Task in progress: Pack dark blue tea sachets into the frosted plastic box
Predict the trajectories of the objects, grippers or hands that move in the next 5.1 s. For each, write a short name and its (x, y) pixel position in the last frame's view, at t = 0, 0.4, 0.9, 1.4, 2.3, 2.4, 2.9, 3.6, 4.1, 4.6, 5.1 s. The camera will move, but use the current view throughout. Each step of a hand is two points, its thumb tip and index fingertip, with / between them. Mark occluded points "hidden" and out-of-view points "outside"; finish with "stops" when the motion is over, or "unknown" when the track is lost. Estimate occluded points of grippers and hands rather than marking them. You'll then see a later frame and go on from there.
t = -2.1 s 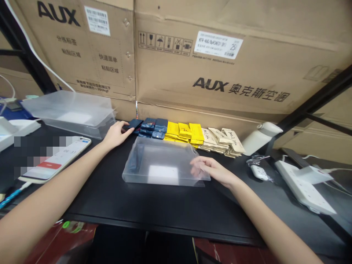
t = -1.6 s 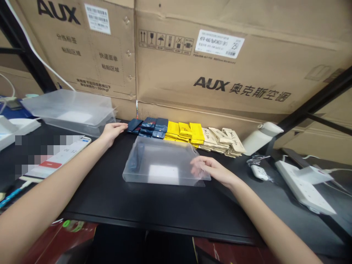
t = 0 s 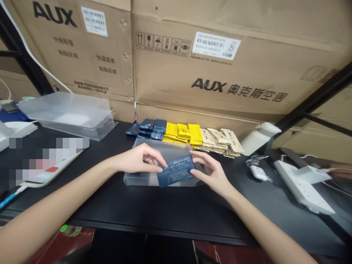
frosted plastic box: (161, 163) (163, 164) (162, 165) (161, 166) (162, 163) (162, 164) (172, 170) (187, 196) (180, 185) (161, 170) (161, 167)
dark blue tea sachet: (176, 171) (207, 158) (203, 163) (202, 165) (201, 155) (201, 157) (191, 164) (156, 187) (137, 160) stops
left hand: (163, 172)/(167, 171) (152, 146)/(152, 137) (150, 151)/(151, 142) (150, 151)/(151, 142) (148, 150)/(149, 141) (148, 150)/(150, 141) (156, 144)/(156, 144) (167, 154)/(168, 158) (159, 163)/(162, 152) (146, 146)/(146, 135) (134, 138)/(136, 131)
right hand: (189, 171)/(188, 153) (213, 148)/(209, 142) (205, 157)/(204, 151) (204, 168)/(198, 157) (209, 158)/(206, 151) (209, 166)/(206, 153) (196, 171)/(188, 159) (182, 204)/(165, 186) (185, 188)/(172, 179) (196, 167)/(191, 170) (197, 163)/(193, 164)

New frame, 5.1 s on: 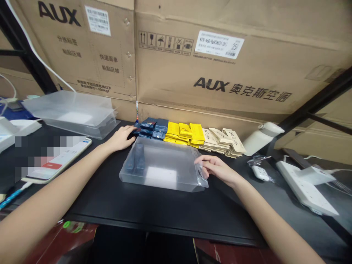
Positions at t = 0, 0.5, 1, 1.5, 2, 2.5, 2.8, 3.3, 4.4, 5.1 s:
dark blue tea sachet: (135, 129) (130, 126) (154, 124) (182, 168) (203, 158) (212, 156) (211, 159) (212, 172) (208, 177) (206, 182)
left hand: (136, 137)/(138, 130) (128, 130)/(127, 127) (140, 116)/(141, 122) (173, 177)/(178, 166) (149, 136)/(143, 135) (150, 143)/(144, 143) (147, 142)/(144, 145) stops
right hand: (198, 162)/(195, 164) (199, 160)/(197, 162) (210, 154)/(211, 149) (192, 176)/(192, 179) (204, 154)/(204, 152) (210, 146)/(205, 144) (204, 154)/(203, 148) (200, 167)/(196, 155) (199, 168)/(190, 153) (200, 178)/(189, 170)

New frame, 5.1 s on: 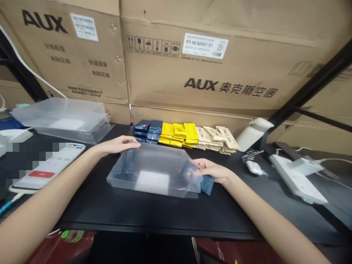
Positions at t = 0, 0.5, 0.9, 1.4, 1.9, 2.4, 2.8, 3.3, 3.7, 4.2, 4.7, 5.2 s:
frosted plastic box: (154, 170) (152, 172) (152, 173) (158, 173) (164, 175) (184, 182) (189, 187) (189, 193) (181, 183) (163, 172) stops
dark blue tea sachet: (200, 180) (198, 183) (197, 184) (182, 175) (175, 176) (178, 168) (161, 181) (158, 184) (137, 165) stops
left hand: (141, 145)/(138, 149) (141, 144)/(136, 148) (142, 144)/(137, 148) (146, 146)/(139, 149) (149, 147)/(144, 152) (156, 168)/(160, 147) (156, 176)/(163, 158) (163, 171)/(163, 160) (159, 163)/(157, 156) (143, 145)/(141, 139) (138, 140)/(137, 130) (137, 138)/(139, 128)
right hand: (194, 177)/(184, 169) (195, 178)/(183, 167) (191, 177)/(181, 172) (193, 192)/(177, 159) (186, 185)/(175, 165) (183, 172)/(179, 164) (180, 174)/(184, 171) (184, 207)/(166, 174) (180, 183)/(171, 168) (196, 185)/(184, 173) (194, 182)/(183, 171) (194, 181)/(182, 171)

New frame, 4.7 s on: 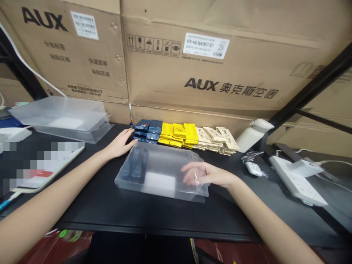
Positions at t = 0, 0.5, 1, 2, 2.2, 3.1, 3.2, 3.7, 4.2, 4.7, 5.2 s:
dark blue tea sachet: (143, 124) (143, 124) (140, 126) (177, 166) (177, 169) (207, 151) (209, 151) (202, 154) (203, 152) (202, 158) (206, 157)
left hand: (138, 140)/(137, 130) (137, 137)/(139, 127) (133, 132)/(132, 132) (159, 171)/(158, 171) (160, 174)/(160, 173) (145, 154)/(147, 144) stops
right hand: (193, 183)/(182, 172) (193, 182)/(182, 171) (193, 181)/(182, 171) (192, 161)/(183, 151) (190, 160)/(182, 159) (210, 144)/(215, 146) (210, 145)/(215, 148) (197, 154)/(198, 154) (195, 154)/(194, 154) (196, 161)/(191, 157) (201, 157)/(197, 152)

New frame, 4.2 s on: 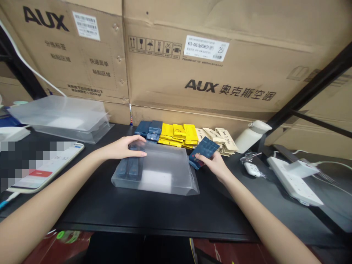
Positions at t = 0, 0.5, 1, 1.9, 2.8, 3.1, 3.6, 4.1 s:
dark blue tea sachet: (203, 153) (202, 158) (205, 158) (202, 161) (200, 163) (199, 164) stops
right hand: (194, 154)/(194, 154) (195, 161)/(191, 158) (200, 157)/(196, 152) (196, 161)/(193, 154) (194, 163)/(189, 154) (192, 159)/(187, 155) stops

